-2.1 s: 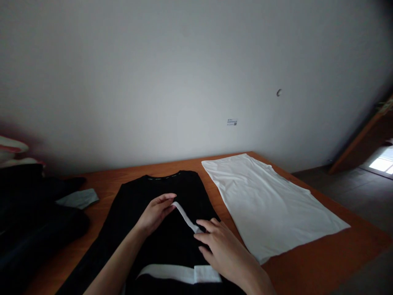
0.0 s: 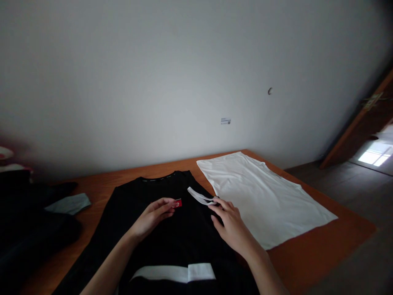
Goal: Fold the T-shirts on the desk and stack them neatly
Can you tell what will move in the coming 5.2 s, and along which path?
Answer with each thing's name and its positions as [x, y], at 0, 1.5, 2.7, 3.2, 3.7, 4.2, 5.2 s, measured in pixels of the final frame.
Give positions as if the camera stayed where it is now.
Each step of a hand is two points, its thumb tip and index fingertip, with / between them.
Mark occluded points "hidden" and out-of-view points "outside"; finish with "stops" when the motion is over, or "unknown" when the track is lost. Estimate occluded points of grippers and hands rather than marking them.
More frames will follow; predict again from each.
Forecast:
black T-shirt with white trim: [166, 238] [165, 239] [168, 241] [172, 235] [171, 229] [172, 233] [167, 237]
left hand: [174, 204]/[176, 202] [168, 204]/[172, 199] [181, 218]/[185, 214] [192, 196]/[191, 190] [206, 177]/[205, 175] [183, 173]/[186, 180] [183, 196]/[180, 191]
right hand: [215, 216]/[207, 208] [200, 233]/[197, 223] [222, 209]/[220, 193] [227, 207]/[226, 196] [228, 206]/[226, 197] [214, 227]/[211, 221] [212, 229]/[205, 221]

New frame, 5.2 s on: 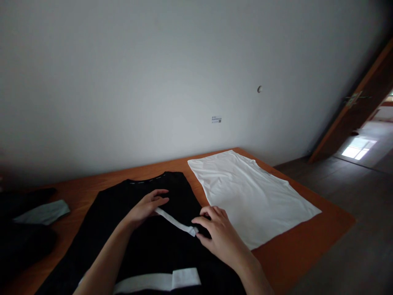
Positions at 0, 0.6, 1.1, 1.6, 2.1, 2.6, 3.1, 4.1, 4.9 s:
left hand: [170, 199]/[169, 193] [171, 200]/[172, 191] [171, 200]/[173, 191] [167, 199]/[169, 196] [164, 201]/[168, 199] [180, 196]/[181, 188] [185, 190]/[184, 183] [157, 198]/[158, 201] [184, 177]/[182, 174]
right hand: [200, 232]/[192, 224] [199, 227]/[200, 229] [202, 227]/[201, 223] [207, 227]/[200, 221] [201, 235]/[192, 223] [205, 243]/[191, 222] [204, 243]/[191, 219] [199, 232]/[190, 219] [198, 234]/[189, 219]

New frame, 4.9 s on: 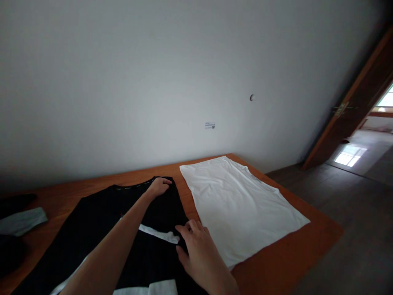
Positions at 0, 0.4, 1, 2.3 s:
black T-shirt with white trim: [136, 248] [137, 248] [136, 250] [117, 272]
left hand: [174, 183]/[173, 180] [172, 184]/[169, 181] [153, 205]/[145, 206] outside
right hand: [182, 247]/[174, 229] [182, 249]/[174, 231] [180, 249]/[173, 235] [173, 259]/[171, 238]

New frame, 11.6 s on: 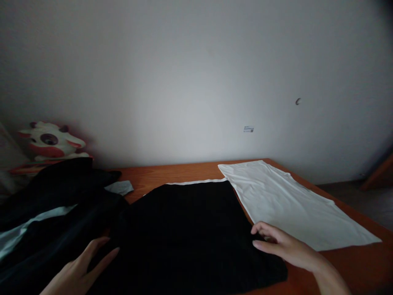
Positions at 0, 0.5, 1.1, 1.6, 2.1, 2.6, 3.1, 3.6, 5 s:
black T-shirt with white trim: [187, 238] [188, 242] [190, 239] [191, 238] [190, 241] [190, 238] [186, 235] [187, 238] [190, 227]
right hand: [256, 244]/[251, 237] [252, 230]/[252, 235] [245, 223]/[245, 228] [245, 221]/[246, 227] [245, 221]/[246, 226] [246, 221]/[245, 223] [230, 191]/[233, 189] [232, 181]/[233, 183] [216, 189]/[217, 189]

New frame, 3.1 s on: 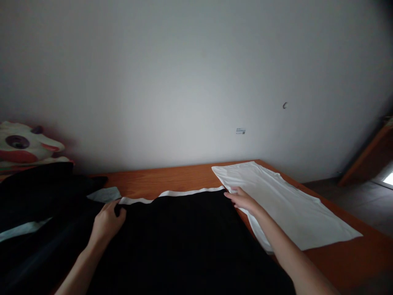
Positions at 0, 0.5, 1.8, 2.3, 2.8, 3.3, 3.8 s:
black T-shirt with white trim: [181, 244] [182, 247] [185, 236] [191, 230] [196, 212] [286, 205] [285, 203]
right hand: [226, 194]/[228, 192] [228, 184]/[228, 186] [211, 193]/[213, 193] [218, 211]/[220, 205] [253, 213]/[246, 211] [303, 204]/[305, 200] [194, 215]/[192, 221]

